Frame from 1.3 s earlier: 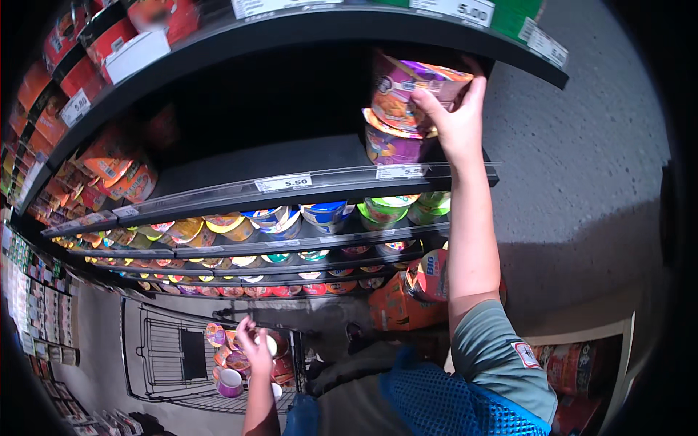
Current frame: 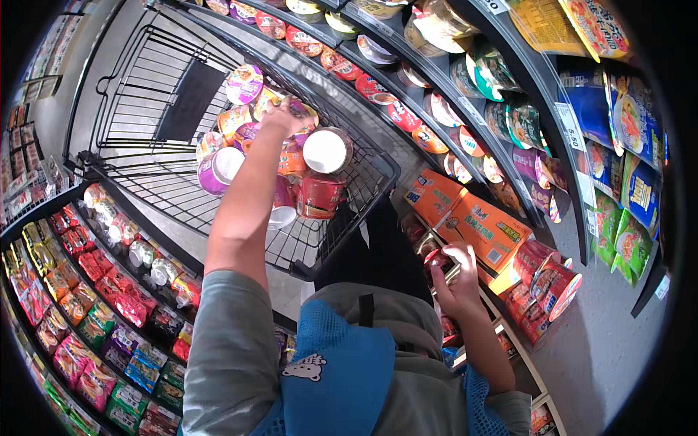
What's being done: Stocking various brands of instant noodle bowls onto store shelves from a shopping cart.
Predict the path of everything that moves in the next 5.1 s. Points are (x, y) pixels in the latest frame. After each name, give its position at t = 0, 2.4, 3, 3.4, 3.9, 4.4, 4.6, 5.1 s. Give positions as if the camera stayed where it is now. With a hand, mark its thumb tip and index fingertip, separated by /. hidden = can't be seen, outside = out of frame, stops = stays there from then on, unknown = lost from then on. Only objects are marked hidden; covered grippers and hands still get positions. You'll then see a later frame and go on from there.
purple instant noodle bowl: (299, 118) (368, 249) (595, 277) hidden hidden hidden hidden hidden
purple instant noodle bowl: (221, 171) (229, 160) (249, 144) (550, 197) (611, 293) hidden hidden hidden
left hand: (319, 120)/(294, 96) (241, 189)/(238, 142) (218, 150)/(213, 103) (558, 168)/(555, 133) (639, 279)/(635, 230) unknown
right hand: (435, 270)/(446, 250) (360, 297)/(393, 248) (555, 307)/(598, 294) unknown

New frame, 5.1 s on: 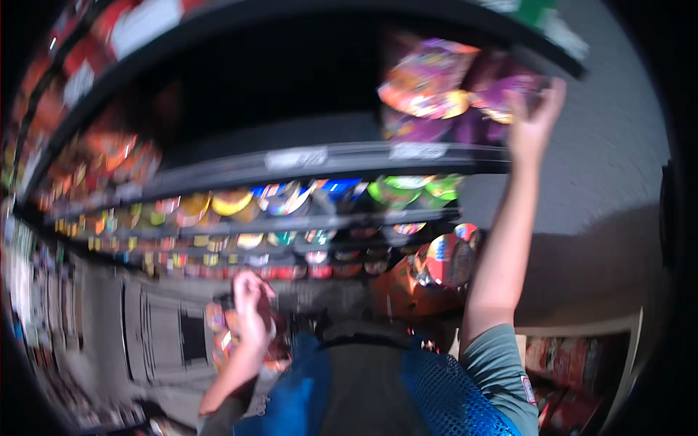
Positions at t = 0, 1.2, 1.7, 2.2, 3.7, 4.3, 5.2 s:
red instant noodle bowl: hidden (252, 327) (223, 268) (272, 92) (335, 115) stops
red instant noodle bowl: (267, 346) (267, 346) (267, 346) hidden (247, 349) (211, 326) (333, 59)
left hand: (255, 285)/(254, 278) (251, 329)/(234, 322) (206, 310)/(206, 280) (281, 151)/(250, 102) (251, 343)/(233, 333) (226, 334)/(208, 329) (334, 73)/(277, 14)
right hand: (509, 87)/(554, 81) (282, 308)/(277, 289) (246, 308)/(252, 239) (299, 153)/(324, 61) (374, 306)/(373, 301) (340, 322)/(341, 316) (333, 303)/(336, 300)

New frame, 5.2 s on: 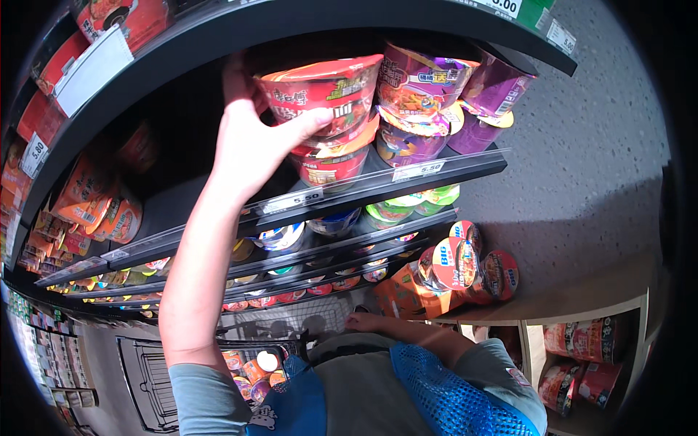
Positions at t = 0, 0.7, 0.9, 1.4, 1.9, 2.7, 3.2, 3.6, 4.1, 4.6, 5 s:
purple instant noodle bowl: (421, 83) (421, 83) (421, 83) (421, 83) (421, 83) (389, 48) hidden hidden hidden hidden hidden
purple instant noodle bowl: (412, 140) (412, 140) (412, 140) (412, 140) (412, 140) (391, 98) hidden hidden hidden hidden hidden
purple instant noodle bowl: (264, 396) (264, 396) (264, 396) (278, 396) (236, 392) (227, 362) (278, 348) (274, 348) (313, 335) (320, 349) (319, 341)
purple instant noodle bowl: (237, 388) (237, 388) (237, 388) (237, 388) (237, 388) (237, 388) (237, 388) (237, 388) (237, 388) (250, 395) (258, 394)
left hand: (326, 114)/(247, 50) (164, 376)/(166, 373) (234, 395)/(231, 400) (288, 393)/(283, 391) (241, 388)/(217, 387) (223, 360)/(206, 355) (292, 370)/(255, 343) (285, 377)/(248, 342) (246, 367)/(238, 372) (251, 380)/(242, 401) (257, 388)/(245, 398)
right hand: (344, 328)/(345, 324) (373, 324)/(376, 320) (378, 330)/(381, 325) (359, 339)/(360, 332) (399, 216)/(402, 215) (387, 109)/(390, 102) (455, 76)/(446, 64) (302, 340)/(292, 288) (304, 363)/(297, 315) (304, 382)/(302, 328) (312, 374)/(305, 319)

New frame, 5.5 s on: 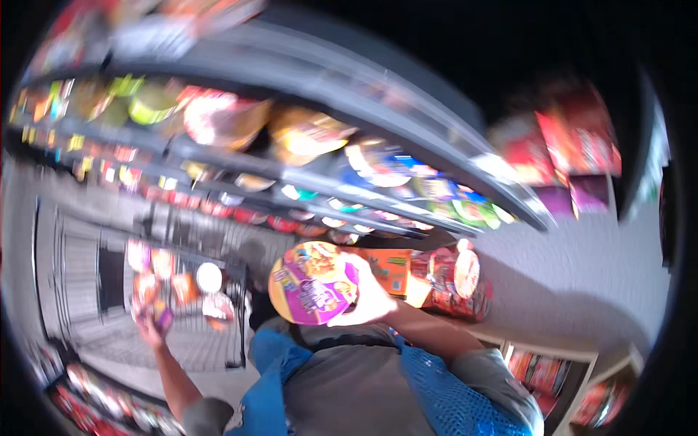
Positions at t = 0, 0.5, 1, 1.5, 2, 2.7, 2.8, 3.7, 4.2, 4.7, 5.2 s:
purple instant noodle bowl: (590, 194) (590, 194) (590, 194) (590, 194) (590, 194) (590, 194) (590, 194) (551, 142) hidden hidden hidden
purple instant noodle bowl: (314, 283) (571, 231) (570, 185) (542, 166) (544, 174) stops
purple instant noodle bowl: (157, 316) (152, 269) (199, 253) (243, 244) (586, 259) (597, 190) (599, 192) (578, 156) stops
left hand: (151, 311)/(148, 305) (135, 279)/(139, 262) (176, 262)/(178, 242) (215, 270)/(209, 230) (571, 282)/(612, 208) (591, 202)/(609, 203) (590, 195)/(607, 197) (588, 190)/(603, 192) (511, 302)/(531, 298) (108, 320)/(108, 312) (151, 297)/(143, 304)
right hand: (335, 311)/(366, 246) (569, 277)/(578, 246) (559, 189)/(588, 193) (537, 176)/(558, 170) (549, 279)/(587, 239) (571, 198)/(602, 192) (584, 210)/(604, 211) (570, 147)/(576, 137) (546, 131)/(542, 111) (522, 131)/(490, 94) (592, 212)/(584, 213)

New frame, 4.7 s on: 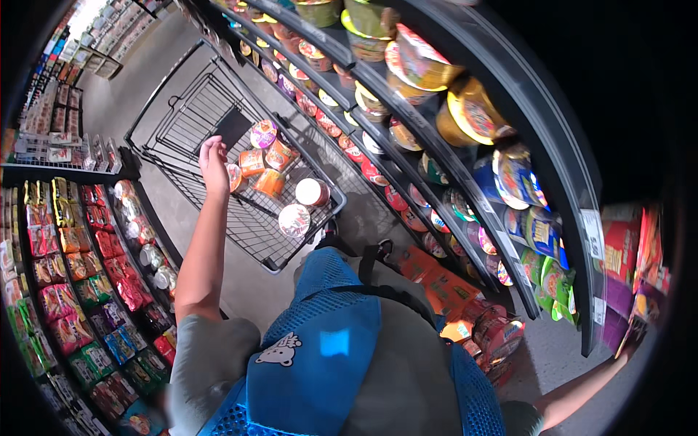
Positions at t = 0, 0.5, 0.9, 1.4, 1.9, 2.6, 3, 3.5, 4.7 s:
purple instant noodle bowl: (263, 134) (263, 134) (261, 134) (258, 138) (243, 161) (508, 330) (597, 383) (634, 334) hidden
left hand: (213, 147)/(218, 142) (253, 172)/(241, 172) (279, 135)/(250, 132) (270, 142)/(245, 136) (237, 180)/(222, 160) (445, 341)/(520, 318) (505, 316)/(544, 307) (393, 190)/(397, 176) (316, 211)/(304, 181)

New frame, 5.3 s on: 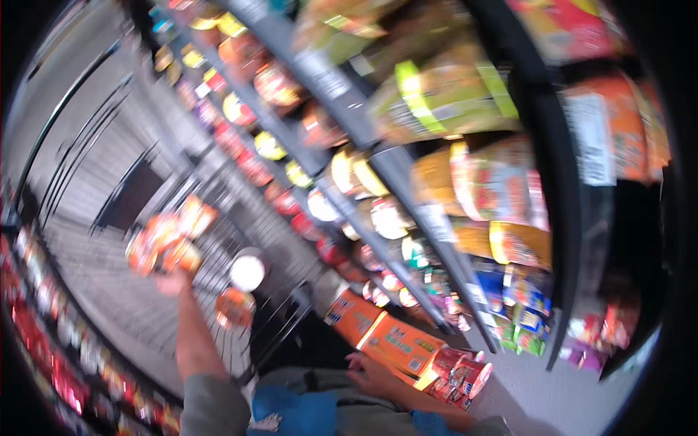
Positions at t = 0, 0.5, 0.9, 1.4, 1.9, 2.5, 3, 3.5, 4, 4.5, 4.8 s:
orange instant noodle bowl: (181, 257) (195, 252) (210, 255) hidden (620, 187) (600, 159) hidden hidden hidden (616, 172) (616, 172)
orange instant noodle bowl: (234, 308) (234, 308) (234, 308) (234, 308) (234, 308) (234, 308) (243, 305) (251, 296) (240, 297) (198, 279) (455, 421)
left hand: (184, 255)/(172, 258) (179, 258)/(181, 253) (177, 254)/(181, 243) (568, 388)/(592, 385) (283, 258)/(261, 218) (231, 286)/(199, 263) (260, 304)/(227, 285) (270, 304)/(237, 277) (258, 301)/(225, 276) (213, 281)/(170, 249) (345, 381)/(355, 276)
right hand: (353, 374)/(353, 358) (352, 359)/(351, 346) (374, 361)/(371, 337) (567, 406)/(628, 313) (633, 187)/(628, 176) (606, 159)/(610, 150) (605, 270)/(622, 262) (646, 175)/(631, 151) (642, 165)/(622, 138) (560, 309)/(613, 280) (403, 406)/(475, 340)

